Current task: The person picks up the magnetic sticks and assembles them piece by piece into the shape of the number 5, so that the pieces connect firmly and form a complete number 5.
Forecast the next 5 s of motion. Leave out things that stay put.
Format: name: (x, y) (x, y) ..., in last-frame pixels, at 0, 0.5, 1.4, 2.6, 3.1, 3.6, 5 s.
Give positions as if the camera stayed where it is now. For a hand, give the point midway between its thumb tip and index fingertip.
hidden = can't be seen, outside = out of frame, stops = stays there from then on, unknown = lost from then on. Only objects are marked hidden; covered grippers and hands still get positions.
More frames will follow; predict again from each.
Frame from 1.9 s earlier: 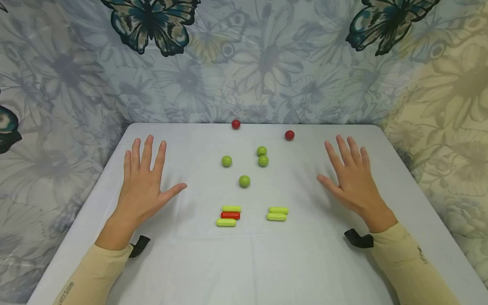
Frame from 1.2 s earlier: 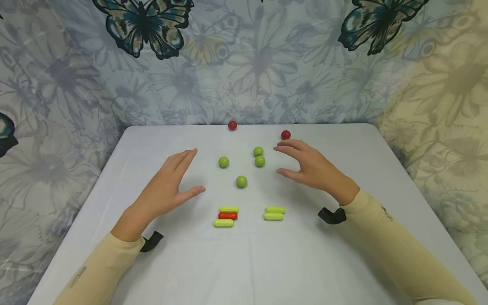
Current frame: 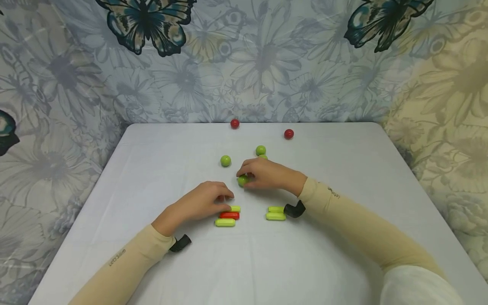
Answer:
green magnetic ball: (242, 180) (252, 167) (267, 176) stops
yellow-green magnetic stick: (233, 208) (233, 209) (232, 206) (240, 179) (243, 175) (249, 177) (250, 178)
left hand: (239, 206) (238, 208) (237, 208) (244, 182) (248, 178) (253, 178) (228, 152)
right hand: (248, 183) (257, 170) (274, 177) (273, 180) stops

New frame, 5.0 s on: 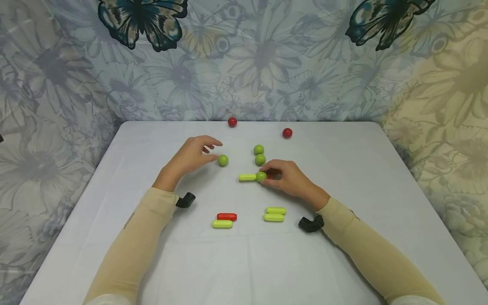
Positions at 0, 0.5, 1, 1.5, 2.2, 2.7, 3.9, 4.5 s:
green magnetic ball: (223, 160) (223, 160) (223, 162) (229, 165) (235, 173) stops
left hand: (225, 152) (229, 160) (229, 162) (236, 167) (243, 175) stops
right hand: (268, 179) (268, 179) (269, 177) (271, 174) (272, 174) (272, 174) (288, 197) (284, 214)

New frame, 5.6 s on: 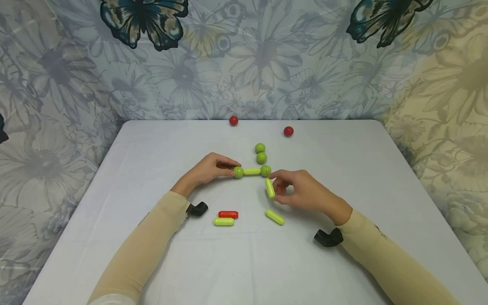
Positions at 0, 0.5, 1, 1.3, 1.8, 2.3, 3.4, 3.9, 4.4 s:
yellow-green magnetic stick: (270, 188) (250, 178) (242, 180) (240, 182) stops
right hand: (279, 191) (259, 182) (250, 184) (248, 186) (247, 188) (247, 189) (270, 152) (269, 156) (268, 158)

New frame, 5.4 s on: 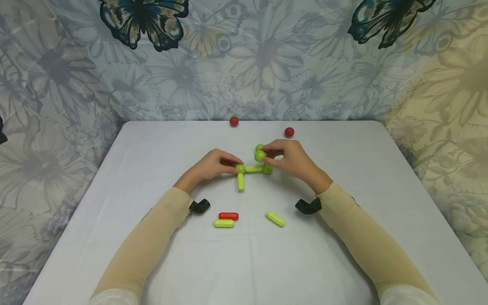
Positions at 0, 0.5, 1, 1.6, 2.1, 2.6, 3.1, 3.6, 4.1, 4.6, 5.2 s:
green magnetic ball: (260, 156) (252, 164) (247, 173) (241, 190) (241, 197) stops
left hand: (246, 168) (247, 167) (246, 167) (246, 167) (246, 168) (246, 167) (247, 167) (246, 164) (246, 179) (247, 193) (250, 196)
right hand: (269, 156) (261, 166) (255, 175) (249, 191) (248, 198) (248, 196) (247, 196) (251, 185) (280, 183) (281, 213) (280, 220)

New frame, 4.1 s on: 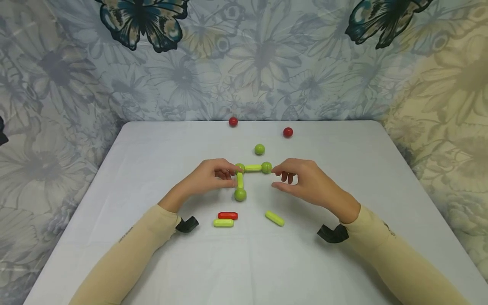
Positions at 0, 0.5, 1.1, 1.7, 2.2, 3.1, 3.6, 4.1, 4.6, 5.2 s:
yellow-green magnetic stick: (240, 181) (240, 181) (240, 181) (240, 175) (237, 173) stops
yellow-green magnetic stick: (274, 219) (274, 219) (273, 215) (269, 179) (258, 177) (253, 184) stops
left hand: (245, 179) (246, 193) (249, 195) (248, 191) stops
right hand: (279, 182) (280, 212) (279, 219) (274, 184) (263, 180) (259, 188) (257, 190) (257, 190) (262, 172) (266, 142)

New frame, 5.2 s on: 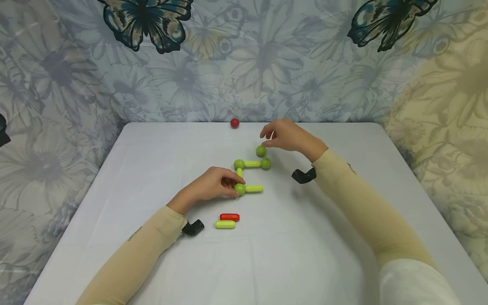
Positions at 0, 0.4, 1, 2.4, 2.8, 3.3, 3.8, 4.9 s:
green magnetic ball: (261, 151) (261, 151) (261, 151) (278, 159) (276, 168) (272, 180) (267, 183) (266, 182)
left hand: (248, 191) (248, 191) (249, 191) (247, 189) (247, 189) (247, 188) (245, 187) (239, 180)
right hand: (268, 143) (266, 146) (265, 152) (284, 161) (282, 171) (279, 182) (274, 185) (272, 182)

